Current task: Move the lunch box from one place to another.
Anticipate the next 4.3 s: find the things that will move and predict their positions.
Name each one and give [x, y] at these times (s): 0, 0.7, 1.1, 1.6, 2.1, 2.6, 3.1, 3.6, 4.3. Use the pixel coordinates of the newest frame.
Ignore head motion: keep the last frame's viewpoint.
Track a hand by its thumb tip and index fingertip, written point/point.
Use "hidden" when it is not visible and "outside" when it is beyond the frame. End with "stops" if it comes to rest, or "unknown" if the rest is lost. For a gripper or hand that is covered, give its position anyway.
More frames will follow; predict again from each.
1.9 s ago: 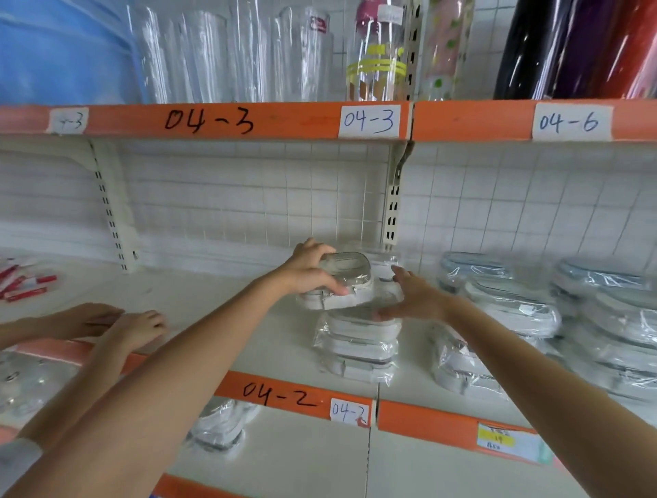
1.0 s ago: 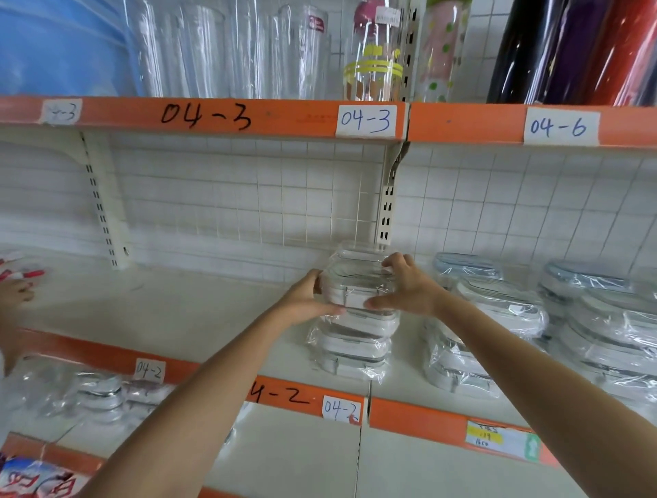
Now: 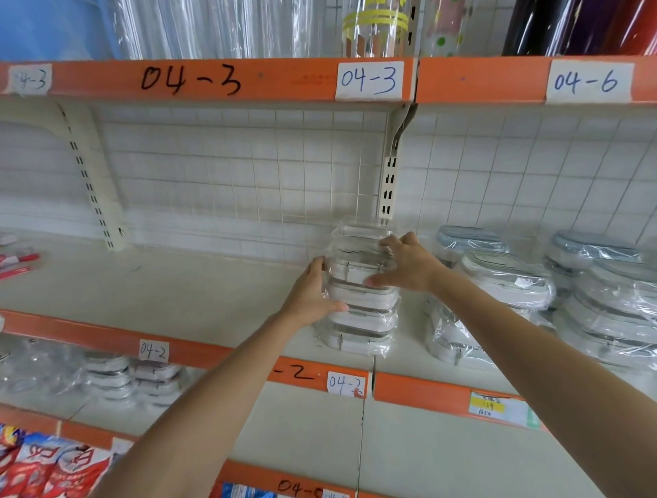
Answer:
small wrapped lunch box with pale green lid: hidden hidden hidden [205, 374] [205, 374] [205, 374] [209, 379] [250, 418] [246, 442]
left hand: [348, 307]/[331, 262] [276, 315]/[277, 304] [205, 393]/[204, 388] [154, 490]/[159, 461] [160, 453]/[160, 425] [171, 425]/[167, 401] [179, 417]/[182, 389] [206, 416]/[217, 370] [215, 399]/[225, 367]
right hand: [363, 283]/[380, 241] [329, 289]/[339, 247] [257, 390]/[260, 359] [219, 492]/[242, 438] [194, 427]/[231, 395] [189, 403]/[233, 370] [197, 401]/[231, 388] [237, 440]/[268, 439] [232, 470]/[266, 440]

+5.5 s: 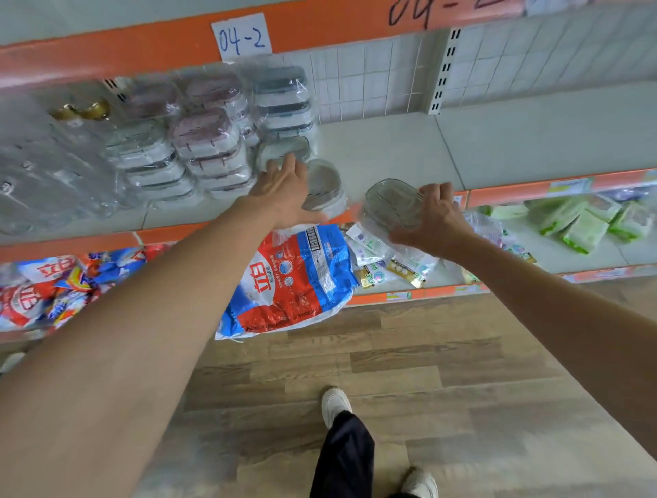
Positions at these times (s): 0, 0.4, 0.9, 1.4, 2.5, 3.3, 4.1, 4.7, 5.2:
small wrapped lunch box with pale green lid: [394, 209] [531, 116] outside outside outside outside outside stops
small wrapped lunch box with pale green lid: [313, 191] [379, 50] outside outside outside outside outside stops
left hand: [327, 220]/[297, 168] [386, 122]/[334, 24] outside outside outside outside [214, 41]/[207, 28] [228, 220]/[213, 196] [267, 191]/[256, 172]
right hand: [388, 237]/[419, 193] [520, 172]/[557, 64] outside outside outside outside outside [308, 181]/[308, 143] [286, 179]/[294, 137]

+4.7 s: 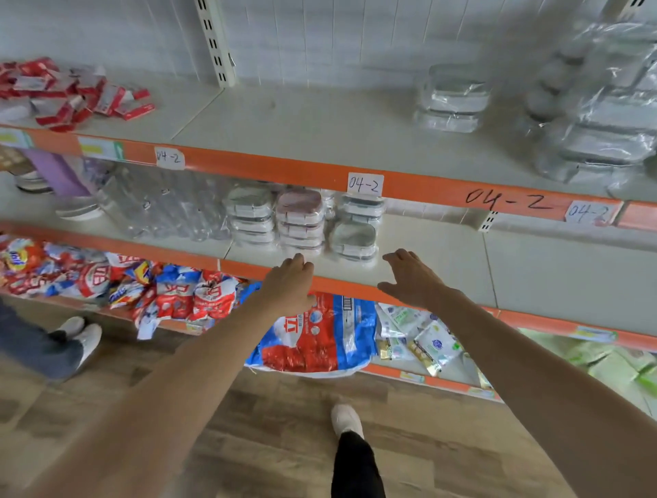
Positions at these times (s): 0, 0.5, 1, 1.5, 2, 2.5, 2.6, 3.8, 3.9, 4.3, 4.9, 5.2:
small wrapped lunch box with pale green lid: [354, 238] [354, 238] [373, 251] [403, 263] [378, 292] [390, 181] [411, 148] [461, 77] stops
small wrapped lunch box with pale green lid: [354, 256] [354, 256] [354, 256] [363, 263] [330, 303] [306, 194] [315, 158] [476, 33] [478, 31] [485, 28] [476, 34] [481, 35]
left hand: [315, 292]/[307, 270] [334, 264]/[329, 246] [349, 259]/[342, 236] [359, 281]/[353, 247] [326, 328]/[317, 284] [308, 231]/[287, 171] [320, 198]/[298, 141] [478, 53]/[471, 6] [478, 56]/[474, 9] [488, 49]/outside [446, 90]/[429, 41] [441, 95]/[434, 67]
right hand: [378, 281]/[384, 252] [351, 258]/[366, 227] [369, 271]/[393, 245] [394, 282]/[421, 258] [371, 316]/[399, 281] [392, 218]/[426, 162] [407, 188]/[441, 130] [489, 67]/outside [480, 75]/[518, 8] [486, 66]/[517, 7] [480, 82]/[525, 37] [473, 90]/[486, 83]

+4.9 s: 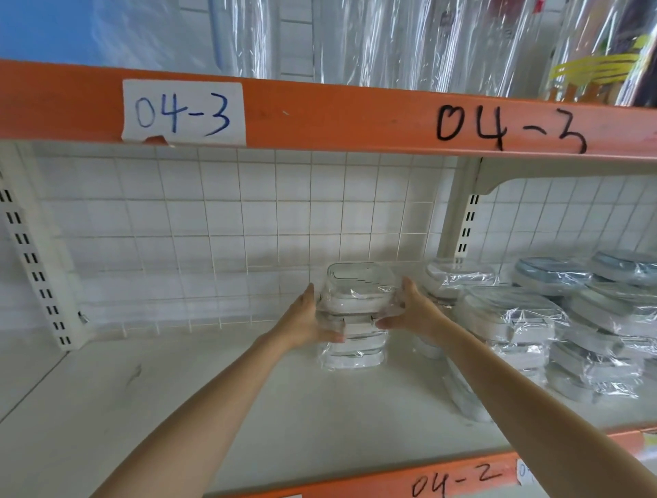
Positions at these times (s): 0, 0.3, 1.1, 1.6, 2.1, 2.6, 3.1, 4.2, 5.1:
small wrapped lunch box with pale green lid: [355, 323] [358, 316] [359, 309] stops
small wrapped lunch box with blue lid: [278, 437] [278, 437] [278, 437] [278, 437] [278, 437] [278, 437] [278, 437] [338, 484] outside
small wrapped lunch box with blue lid: [279, 456] [279, 456] [279, 456] [279, 456] [279, 456] [279, 456] [279, 456] [282, 450] outside
left hand: [346, 337]/[316, 285] [341, 334]/[326, 304] [305, 362]/[299, 348] [221, 436]/[213, 419] outside outside [273, 495]/[265, 469] [292, 474]/[274, 424] outside
right hand: [376, 326]/[398, 280] [371, 330]/[379, 318] [381, 378]/[373, 361] [307, 436]/[289, 410] outside outside [289, 472]/[310, 425] outside/[354, 462] outside

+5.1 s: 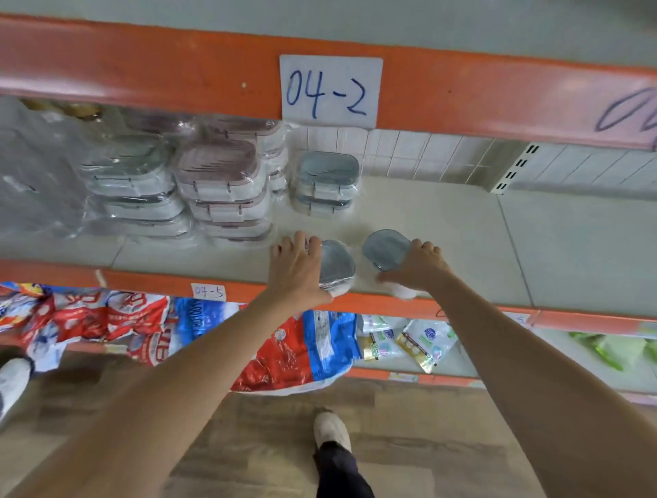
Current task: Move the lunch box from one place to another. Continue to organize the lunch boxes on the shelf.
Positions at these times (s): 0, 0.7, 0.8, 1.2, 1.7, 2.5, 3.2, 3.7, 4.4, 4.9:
small wrapped lunch box with blue lid: [391, 257] [477, 335] [529, 279] outside outside outside outside outside stops
small wrapped lunch box with blue lid: [326, 267] [327, 226] [341, 133] outside outside outside outside outside outside outside
left hand: [331, 297]/[315, 242] [315, 375]/[307, 108] [335, 305]/outside outside outside outside outside outside [302, 67]/[298, 36] [126, 374]/[125, 313]
right hand: [374, 277]/[414, 244] [474, 425]/[512, 240] [543, 391]/[583, 155] [579, 58]/outside [550, 30]/outside [569, 16]/outside outside outside outside/[651, 15] [378, 359]/[354, 273]

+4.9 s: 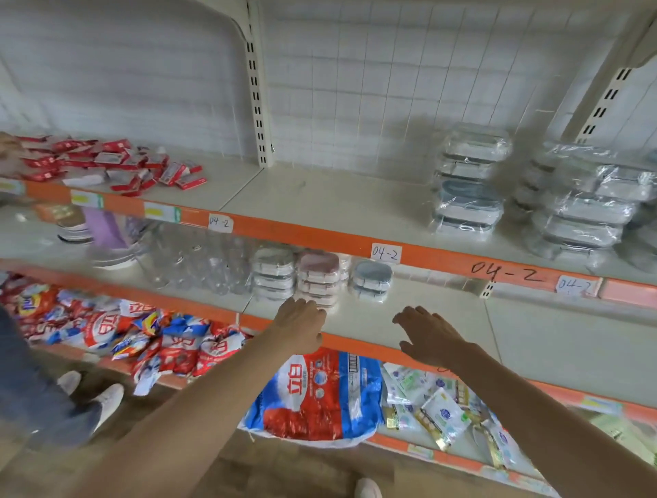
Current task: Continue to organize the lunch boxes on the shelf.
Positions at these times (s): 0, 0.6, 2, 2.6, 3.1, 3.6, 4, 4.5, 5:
small wrapped lunch box with blue lid: [372, 275] [372, 275] [422, 324] [427, 346] [474, 234] [474, 181] stops
small wrapped lunch box with blue lid: [370, 294] [370, 294] [384, 316] [373, 341] [407, 215] [421, 142] [484, 154] [479, 161] [483, 160]
left hand: [323, 327]/[317, 313] [360, 317]/[349, 306] [384, 334]/[379, 301] [367, 366]/[370, 316] [407, 240]/[407, 190] [423, 157]/[410, 122] [487, 170]/[483, 131] [466, 189]/[456, 141] [477, 173]/[458, 139]
right hand: [395, 335]/[389, 311] [377, 319]/[387, 298] [411, 338]/[438, 321] [420, 373]/[449, 335] [470, 269]/[496, 217] [472, 204]/[485, 156] [492, 180]/[524, 139] [493, 184]/[504, 182] [499, 186]/[513, 175]

